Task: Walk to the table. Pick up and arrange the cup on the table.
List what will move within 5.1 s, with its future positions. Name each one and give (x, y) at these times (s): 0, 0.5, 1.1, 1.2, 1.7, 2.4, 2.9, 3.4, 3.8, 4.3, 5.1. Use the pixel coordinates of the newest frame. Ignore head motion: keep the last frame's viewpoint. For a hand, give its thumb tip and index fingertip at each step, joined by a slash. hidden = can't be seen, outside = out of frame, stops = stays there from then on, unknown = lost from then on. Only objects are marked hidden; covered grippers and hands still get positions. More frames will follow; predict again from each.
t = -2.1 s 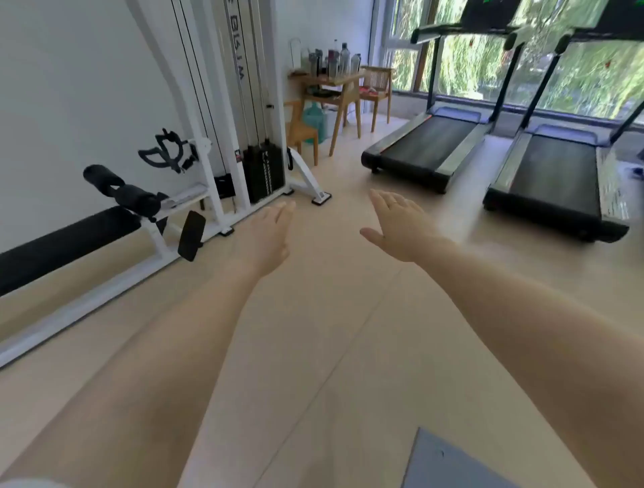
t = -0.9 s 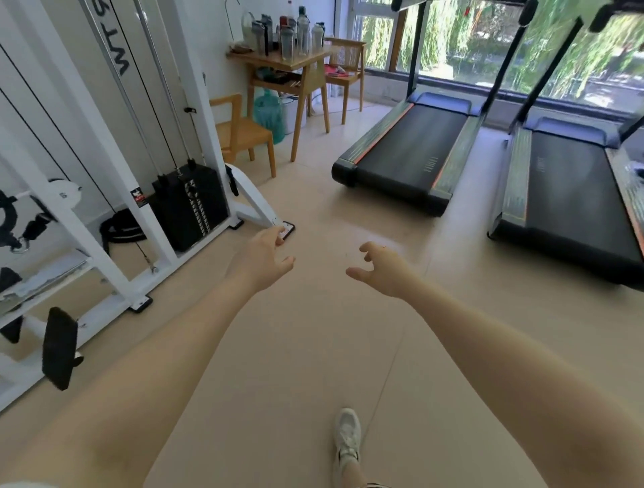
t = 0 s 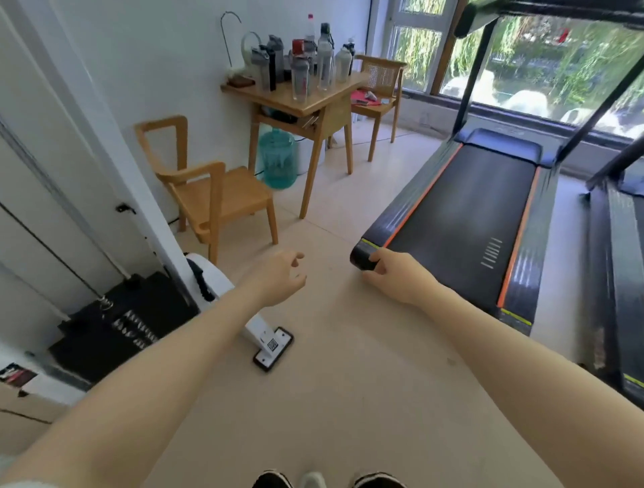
smoky bottle with black cap and strap: (325, 42) (325, 42) (325, 42) (325, 42) (325, 42) (325, 42) (331, 42) outside outside outside (256, 12)
short black shaker: hidden hidden (349, 50) (349, 50) (349, 50) (349, 50) (349, 51) (347, 1) outside outside (285, 59)
left hand: (306, 271)/(303, 251) (323, 148)/(321, 141) (334, 58)/(334, 51) (338, 45)/(339, 39) (359, 25)/(361, 20) (340, 21)/(335, 14) (332, 28)/(323, 22) outside outside outside (255, 7)/outside
right hand: (364, 270)/(370, 257) (358, 152)/(363, 153) (354, 82)/(358, 85) (357, 71)/(361, 74) (366, 52)/(370, 48) (351, 44)/(345, 37) (351, 55)/(338, 45) (348, 3)/outside outside outside (289, 58)/(274, 48)

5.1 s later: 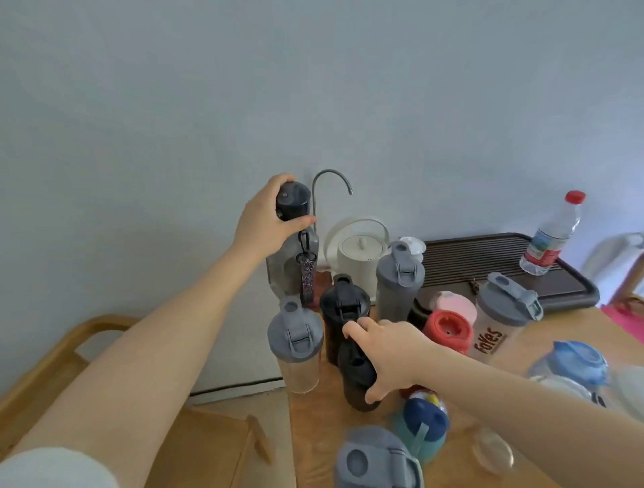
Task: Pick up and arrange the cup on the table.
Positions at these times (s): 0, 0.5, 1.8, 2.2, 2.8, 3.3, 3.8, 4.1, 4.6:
smoky bottle with black cap and strap: (293, 247) (299, 286) (310, 274) (310, 274) (294, 276) (303, 275) stops
short black shaker: (359, 374) (359, 380) (372, 376) (372, 376) (372, 376) (372, 376) (372, 376) (372, 376) (378, 392)
red thermos: (447, 334) (447, 334) (399, 209) (334, 235) (332, 282) (347, 277) (353, 288) stops
clear shaker with grey lid and red lettering: (297, 347) (297, 347) (297, 347) (297, 347) (297, 347) (297, 347) (301, 341) (308, 341) (301, 334)
tall black shaker: (343, 310) (343, 310) (343, 310) (343, 310) (343, 310) (343, 310) (354, 322) (363, 331) (387, 325)
left hand: (316, 219)/(295, 181) (315, 275)/(303, 246) (373, 299)/(362, 265) (307, 269)/(297, 232) (304, 271)/(296, 236) (312, 268)/(301, 227) (313, 336)/(294, 302) (321, 361)/(296, 293) (373, 374)/(375, 335)
right hand: (366, 393)/(343, 325) (367, 399)/(347, 337) (405, 186)/(412, 145) (324, 213)/(330, 186) (317, 268)/(322, 239) (331, 273)/(342, 234) (331, 316)/(363, 278) (348, 336)/(359, 293) (389, 320)/(394, 307)

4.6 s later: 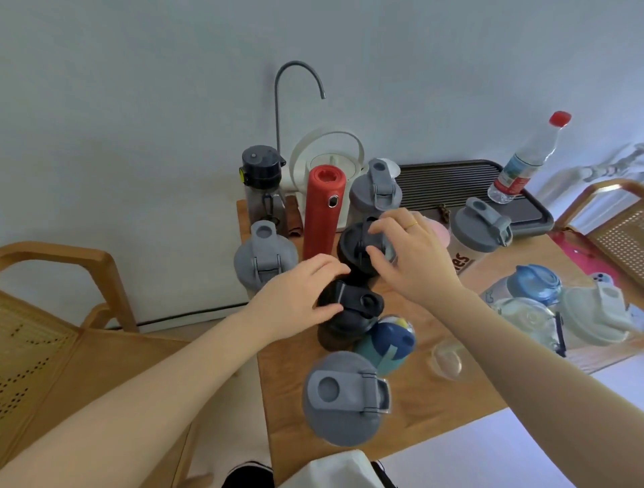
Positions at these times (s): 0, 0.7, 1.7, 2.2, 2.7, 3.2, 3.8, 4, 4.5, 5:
short black shaker: (348, 317) (324, 313) (309, 345) (309, 364) stops
red thermos: (323, 211) (323, 211) (323, 211) (323, 211) (323, 211) (323, 211) (317, 216) (305, 217) (302, 209) (306, 214)
clear shaker with grey lid and red lettering: (266, 262) (266, 262) (266, 262) (266, 262) (277, 276) (293, 287) stops
tall black shaker: (360, 252) (363, 264) (363, 264) (363, 264) (357, 266) (368, 283) stops
small teal bottle with navy lid: (386, 344) (381, 350) (401, 325) stops
clear shaker with grey lid and red logo: (345, 397) (345, 397) (367, 385) (392, 363) stops
opaque grey shaker: (374, 193) (374, 193) (374, 193) (374, 193) (374, 193) (374, 193) (374, 193) (374, 193) (363, 204) (342, 207)
left hand: (346, 301)/(349, 261) (345, 340)/(327, 282) (319, 340)/(297, 320) (339, 328)/(297, 311) (305, 278)/(286, 218) (320, 233)/(296, 189) (281, 187)/(270, 145) (278, 190)/(272, 149) (308, 193)/(309, 143) (307, 206)/(323, 163)
right hand: (367, 245)/(372, 231) (386, 354)/(380, 314) (354, 420)/(372, 343) (379, 294)/(402, 258) (346, 269)/(352, 210) (334, 230)/(343, 194) (301, 197)/(314, 177) (287, 196)/(299, 173) (351, 195)/(386, 163) (323, 201)/(353, 181)

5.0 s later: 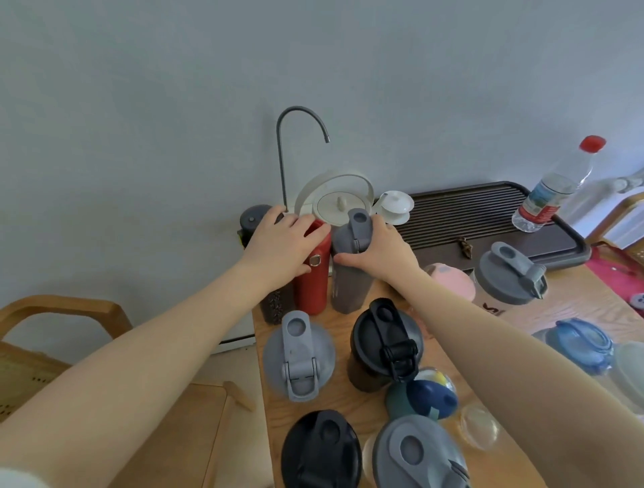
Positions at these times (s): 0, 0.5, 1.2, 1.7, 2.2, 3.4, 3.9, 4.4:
red thermos: (313, 270) (311, 254) stops
clear shaker with grey lid and red lettering: (299, 357) (308, 362) (297, 322) (279, 308) stops
tall black shaker: (383, 346) (376, 353) (343, 329) (365, 337) stops
opaque grey shaker: (352, 262) (360, 247) stops
pink-lidded patterned bottle: (450, 284) (450, 284) (450, 284) (439, 302) (463, 253) (498, 303) (455, 315) (464, 322)
grey-lidded Foyes shaker: (507, 279) (507, 279) (507, 279) (507, 279) (507, 279) (441, 309) (422, 317) (411, 303)
left hand: (313, 264)/(329, 216) (321, 404)/(332, 315) (295, 347)/(311, 281) (374, 338)/(371, 295) (454, 276)/(439, 258) (455, 331)/(462, 276) (430, 338)/(445, 285) (392, 354)/(399, 335)
right hand: (331, 258)/(362, 229) (388, 391)/(355, 305) (343, 353)/(330, 286) (444, 300)/(453, 268) (472, 249)/(469, 205) (487, 299)/(479, 259) (451, 329)/(440, 270) (462, 475)/(402, 397)

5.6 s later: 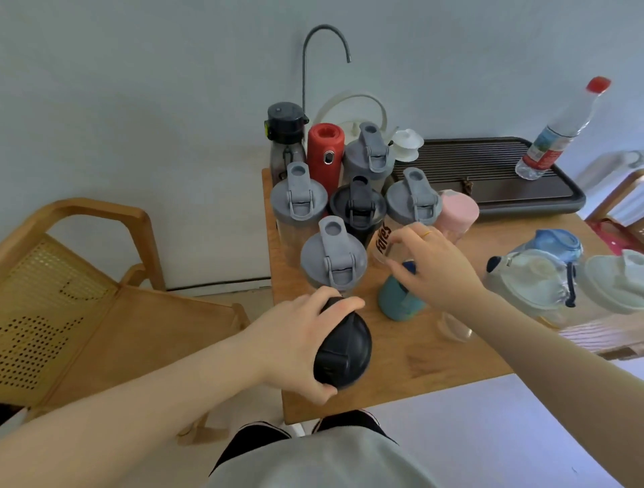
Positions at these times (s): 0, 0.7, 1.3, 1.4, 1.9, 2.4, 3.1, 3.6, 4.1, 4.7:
short black shaker: (340, 347) (422, 312) (390, 301) (382, 292) (383, 271) (465, 250) stops
clear shaker with grey lid and red logo: (333, 257) (333, 257) (340, 274) (333, 274) (334, 263) (320, 257) stops
pink-lidded patterned bottle: (454, 215) (454, 215) (454, 215) (454, 215) (454, 215) (454, 215) (467, 249) stops
grey-lidded Foyes shaker: (406, 211) (406, 211) (406, 211) (406, 211) (406, 211) (406, 211) (406, 211) (422, 216) (425, 208) (419, 204)
clear bottle with white lid and navy handle: (518, 287) (518, 287) (518, 287) (518, 287) (518, 287) (509, 289) (518, 188) (464, 144) (465, 159) (466, 190)
left hand: (341, 382)/(367, 294) (426, 332)/(414, 264) (350, 292)/(355, 237) (338, 294)/(347, 238) (346, 290)/(356, 229) (456, 250)/(462, 203) (475, 237)/(484, 209) (441, 244)/(433, 200) (446, 221)/(432, 168) (434, 213)/(423, 166)
right hand: (384, 263)/(389, 241) (440, 311)/(409, 251) (386, 325)/(372, 260) (379, 314)/(368, 252) (381, 287)/(396, 221) (516, 292)/(509, 237) (518, 171)/(513, 139) (461, 134)/(457, 97) (457, 145)/(449, 110) (452, 193)/(457, 163)

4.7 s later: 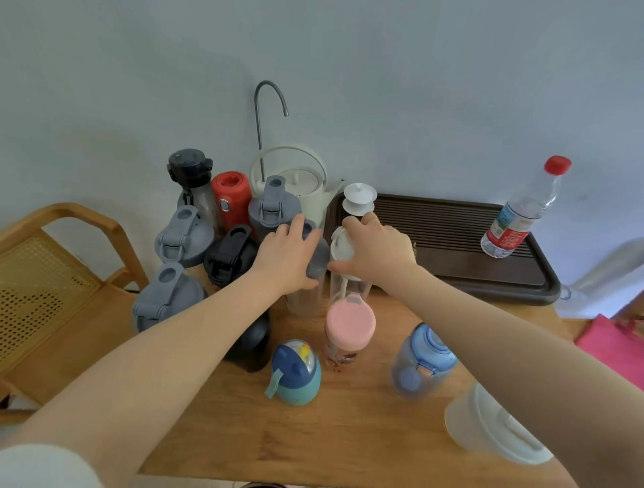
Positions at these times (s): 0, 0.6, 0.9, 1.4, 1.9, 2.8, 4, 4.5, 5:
small teal bottle with navy lid: (295, 372) (297, 375) (304, 373) (303, 335) (290, 316) stops
pink-lidded patterned bottle: (348, 330) (348, 337) (345, 344) (355, 342) (397, 339) (397, 339) (362, 329) (351, 312) (351, 312)
translucent blue bottle: (424, 360) (424, 360) (424, 360) (424, 360) (424, 360) (407, 352) (391, 334) (395, 331) (395, 331)
frosted shaker with white lid: (495, 425) (495, 425) (495, 425) (495, 425) (495, 425) (423, 304) (402, 273) stops
left hand: (317, 279)/(317, 227) (325, 388)/(321, 331) (306, 381)/(320, 334) (303, 336)/(312, 290) (368, 335)/(385, 298) (413, 370)/(425, 315) (359, 345)/(373, 285) (218, 390)/(240, 310) (240, 368)/(255, 304)
right hand: (329, 262)/(349, 231) (347, 334)/(341, 302) (344, 351)/(334, 306) (353, 342)/(338, 301) (442, 341)/(436, 296) (416, 325)/(415, 276) (394, 346)/(388, 292) (305, 362)/(295, 312) (297, 352)/(292, 303)

